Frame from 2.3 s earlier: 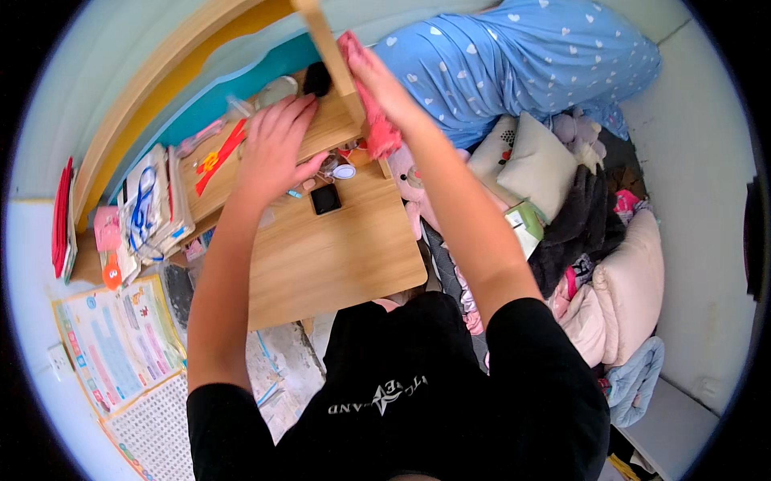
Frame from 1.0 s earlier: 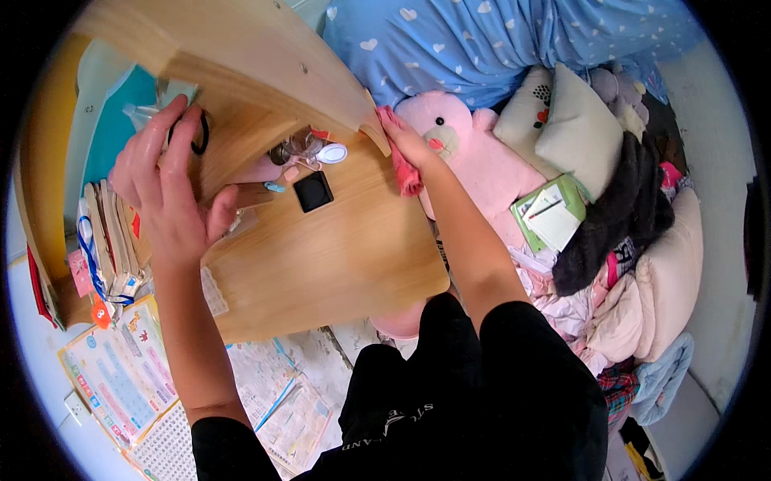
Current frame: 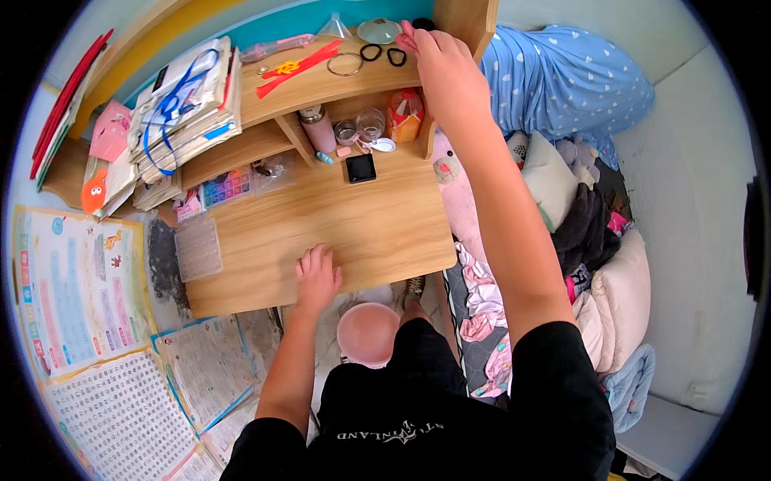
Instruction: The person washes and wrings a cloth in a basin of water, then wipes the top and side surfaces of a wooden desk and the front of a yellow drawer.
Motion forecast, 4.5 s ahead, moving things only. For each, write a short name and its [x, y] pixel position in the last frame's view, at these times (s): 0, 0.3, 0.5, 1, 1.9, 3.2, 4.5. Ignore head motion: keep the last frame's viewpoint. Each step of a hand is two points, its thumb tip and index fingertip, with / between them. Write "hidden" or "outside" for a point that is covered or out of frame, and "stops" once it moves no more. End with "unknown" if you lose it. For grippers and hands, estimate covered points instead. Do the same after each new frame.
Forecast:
pink cleaning cloth: [407, 41] [393, 45] [400, 47] [405, 52] [399, 72] [274, 260] [409, 198]
black hair tie: [396, 57] [387, 52] [393, 58] [403, 71] [401, 48] hidden hidden
left hand: [336, 272]/[327, 253] [334, 275]/[325, 256] [337, 276]/[328, 258] [354, 244]/[348, 221] [357, 171]/[361, 131] [288, 306]/[282, 292] [392, 225]/[399, 207]
right hand: [424, 69]/[419, 48] [411, 60]/[405, 48] [421, 67]/[413, 52] [423, 69]/[419, 55] [405, 99]/[405, 73] [283, 270]/[273, 255] [410, 184]/[404, 178]

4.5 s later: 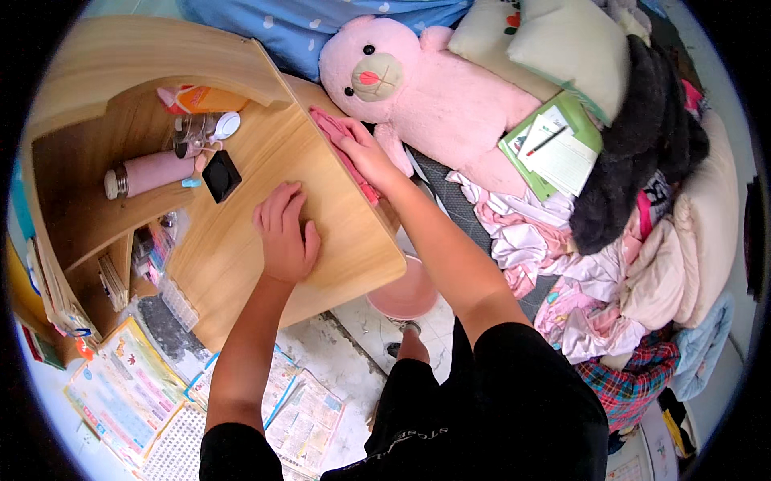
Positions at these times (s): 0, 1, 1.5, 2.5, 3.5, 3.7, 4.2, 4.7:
pink cleaning cloth: [342, 152] [321, 118] [314, 126] [288, 65] [386, 178] [372, 165] [377, 146] [354, 158]
left hand: [308, 225]/[303, 196] [304, 231]/[294, 203] [295, 214]/[288, 189] [304, 216]/[294, 194] [292, 202]/[288, 182] [290, 206]/[286, 185] stops
right hand: [329, 134]/[328, 122] [304, 95]/[301, 78] [296, 107]/[280, 87] [273, 51]/[263, 55] [378, 170]/[367, 148] [366, 158]/[359, 133] [357, 134]/[349, 127] [346, 145]/[332, 124]

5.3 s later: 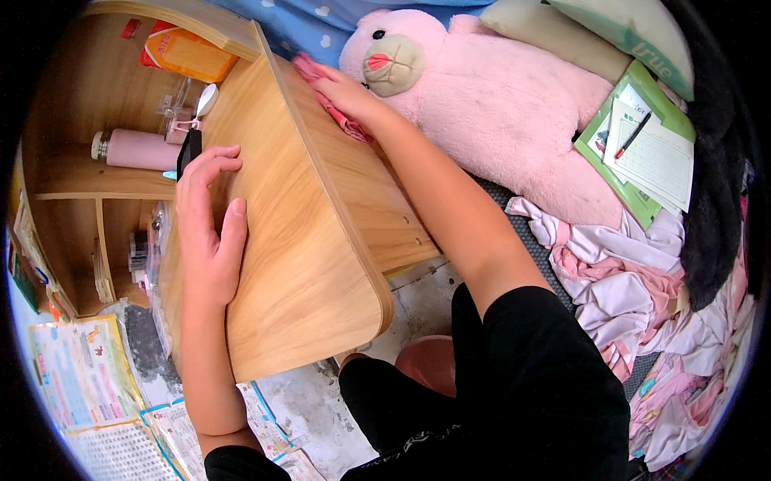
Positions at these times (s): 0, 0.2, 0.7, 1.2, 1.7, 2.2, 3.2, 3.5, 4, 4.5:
pink cleaning cloth: [329, 101] [301, 103] [304, 91] [293, 57] [321, 99] [350, 146] [206, 350] [272, 230] [222, 308] [218, 310]
left hand: [238, 204]/[236, 163] [240, 208]/[233, 173] [241, 208]/[234, 170] [247, 209]/[240, 171] [251, 204]/[242, 168] [251, 191]/[244, 157] [178, 347]/[170, 338] [190, 340]/[177, 331] [184, 348]/[176, 338] [182, 353]/[171, 336]
right hand: [308, 80]/[301, 69] [276, 69]/[267, 66] [290, 69]/[282, 80] [267, 33]/[261, 41] [288, 61]/[281, 59] [313, 123]/[308, 99] [221, 355]/[205, 337] [234, 227]/[220, 171] [211, 306]/[188, 281] [209, 308]/[197, 290]

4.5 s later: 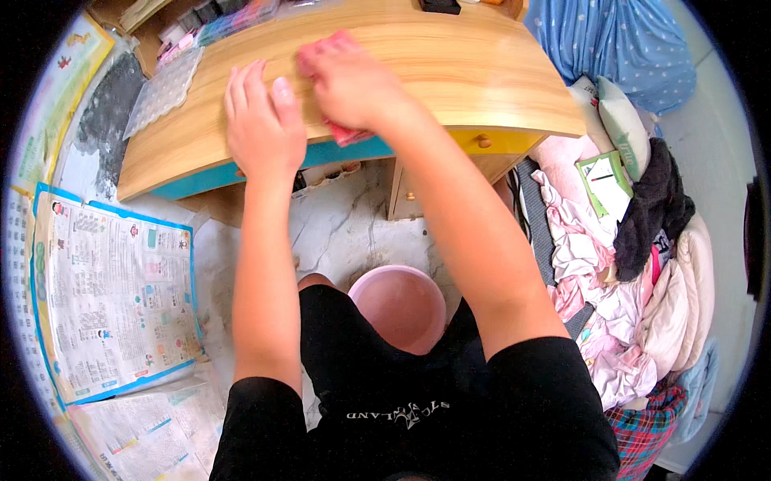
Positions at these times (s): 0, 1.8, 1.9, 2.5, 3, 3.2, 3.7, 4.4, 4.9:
pink cleaning cloth: [331, 90] [301, 129] [315, 127] [283, 91] [530, 100] [499, 100] [274, 110] [532, 101] [562, 141]
left hand: [277, 82]/[265, 64] [223, 146]/[228, 111] [226, 144]/[230, 110] [253, 146]/[251, 109] [248, 155]/[244, 114] [252, 154]/[249, 113] [248, 153]/[246, 115] [238, 156]/[240, 119] [290, 126]/[278, 92]
right hand: [334, 80]/[327, 60] [312, 168]/[282, 89] [334, 168]/[295, 91] [278, 121]/[277, 91] [543, 119]/[536, 88] [510, 117]/[504, 83] [285, 135]/[274, 106] [543, 120]/[539, 93] [561, 134]/[559, 106]

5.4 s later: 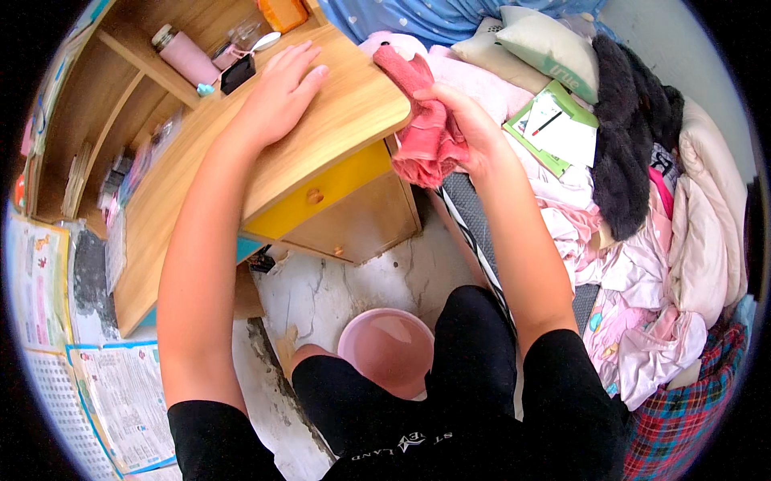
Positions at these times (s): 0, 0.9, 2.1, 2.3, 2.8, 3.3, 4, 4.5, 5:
pink cleaning cloth: [420, 123] [330, 15] [333, 56] [328, 58] [321, 152] [281, 139] [367, 78] [332, 47] [285, 169]
left hand: [322, 74]/[314, 50] [337, 54]/[326, 56] [232, 30]/[240, 20] [230, 29]/[240, 24] [178, 44]/[200, 31] [146, 288]/[133, 270] [153, 285]/[140, 260] [152, 290]/[139, 265] [154, 285]/[144, 260]
right hand: [419, 91]/[411, 92] [316, 5]/[313, 10] [303, 60]/[298, 46] [284, 60]/[280, 44] [270, 155]/[256, 134] [248, 137]/[259, 129] [321, 68]/[314, 53] [297, 41]/[300, 31] [254, 157]/[244, 129]

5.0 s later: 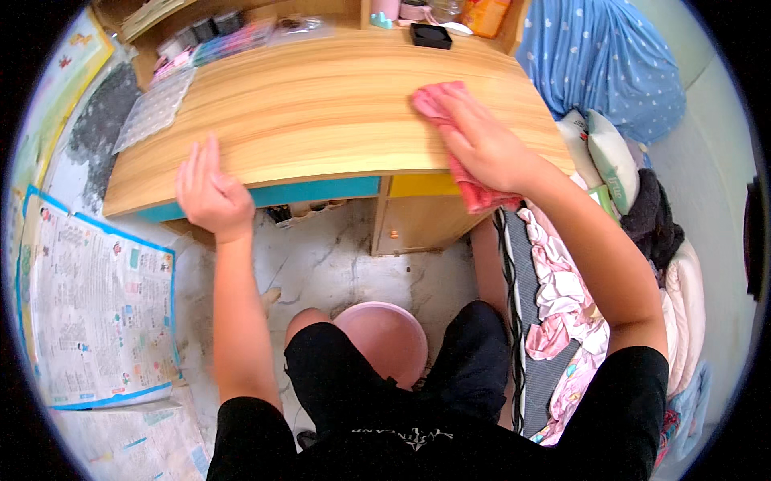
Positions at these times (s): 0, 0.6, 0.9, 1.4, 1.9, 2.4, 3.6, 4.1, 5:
pink cleaning cloth: [460, 147] [335, 112] [539, 129] [292, 136] [487, 117] [162, 190] [452, 134] [563, 203] [356, 220]
left hand: [215, 170]/[213, 133] [212, 174]/[211, 138] [228, 162]/[227, 130] [212, 161]/[182, 138] [178, 231]/[148, 218] [201, 222]/[195, 209] [198, 211]/[161, 181] [211, 194]/[172, 169] [208, 249]/[168, 224]
right hand: [444, 118]/[436, 88] [323, 98]/[313, 75] [520, 104]/[511, 79] [277, 132]/[270, 100] [478, 89]/[473, 76] [144, 193]/[144, 156] [473, 158]/[457, 129] [575, 185]/[567, 180] [365, 183]/[356, 173]

